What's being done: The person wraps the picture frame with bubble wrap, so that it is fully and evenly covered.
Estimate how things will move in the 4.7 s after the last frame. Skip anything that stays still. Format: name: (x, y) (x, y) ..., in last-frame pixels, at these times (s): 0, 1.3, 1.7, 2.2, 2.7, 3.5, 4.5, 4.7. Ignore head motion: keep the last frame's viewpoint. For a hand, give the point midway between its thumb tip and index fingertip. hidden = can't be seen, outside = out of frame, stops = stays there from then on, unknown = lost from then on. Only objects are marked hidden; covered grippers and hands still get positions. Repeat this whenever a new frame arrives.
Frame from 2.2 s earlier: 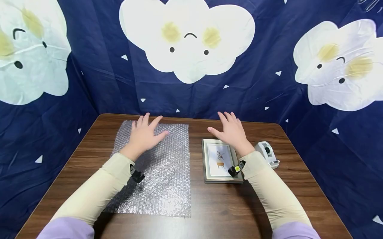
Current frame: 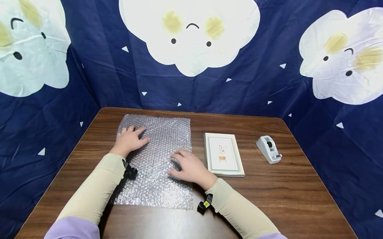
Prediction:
clear bubble wrap sheet: (154, 156) (154, 156) (154, 156) (152, 156) (148, 157) stops
left hand: (141, 132) (142, 132) (142, 132) (138, 132) (133, 134) (125, 137) (121, 142) (121, 143)

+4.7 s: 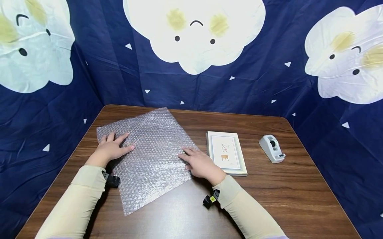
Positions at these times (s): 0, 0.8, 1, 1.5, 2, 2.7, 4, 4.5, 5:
left hand: (124, 140) (123, 143) (123, 144) (122, 145) (121, 146) (120, 147) (147, 141) (193, 154) (208, 164)
right hand: (177, 161) (181, 154) (181, 153) (182, 152) (177, 149) (174, 150) (206, 136) (234, 148) (234, 159)

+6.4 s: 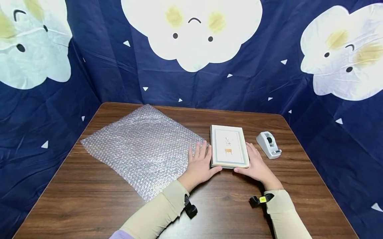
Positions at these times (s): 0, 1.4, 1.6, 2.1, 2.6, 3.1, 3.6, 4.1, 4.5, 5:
clear bubble wrap sheet: (148, 147) (148, 147) (148, 147) (148, 147) (148, 147) (148, 147) (148, 147) (148, 147) (149, 148) (157, 148)
white picture frame: (229, 147) (197, 133) (191, 132) (176, 133) (163, 132) (154, 134) (146, 135) (144, 138) (144, 140) (153, 139)
left hand: (211, 156) (179, 143) (173, 144) unknown
right hand: (234, 156) (200, 141) (194, 141) (179, 140) (165, 140) (157, 142) (153, 143) (150, 145) (151, 148) (159, 147)

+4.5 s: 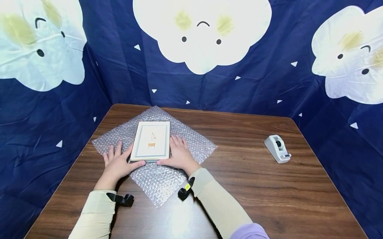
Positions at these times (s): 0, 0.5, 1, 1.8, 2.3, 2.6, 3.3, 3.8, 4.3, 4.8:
clear bubble wrap sheet: (156, 149) (164, 149) (177, 150) (197, 153) stops
white picture frame: (152, 141) (160, 140) (175, 140) (197, 145) stops
left hand: (132, 152) (141, 152) unknown
right hand: (158, 149) (166, 148) (180, 149) (202, 154) stops

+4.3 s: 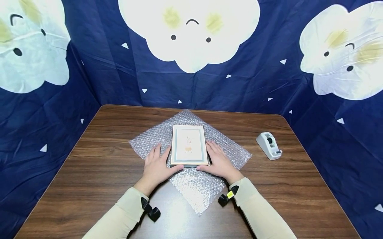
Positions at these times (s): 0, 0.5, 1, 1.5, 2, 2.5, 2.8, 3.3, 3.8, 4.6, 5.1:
left hand: (171, 156) (168, 144) (169, 143) unknown
right hand: (196, 155) (203, 164) (205, 185) (204, 186) (206, 179) (207, 168) (208, 163) (208, 154) (206, 147) (202, 147) (202, 147)

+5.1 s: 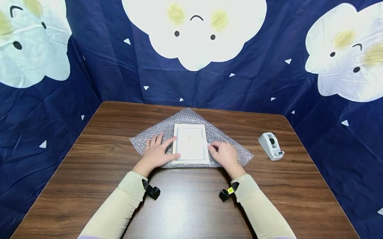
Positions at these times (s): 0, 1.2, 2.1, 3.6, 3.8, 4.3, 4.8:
right hand: (204, 147) (194, 130) (193, 118) (188, 127) (188, 131) (187, 138) (187, 141)

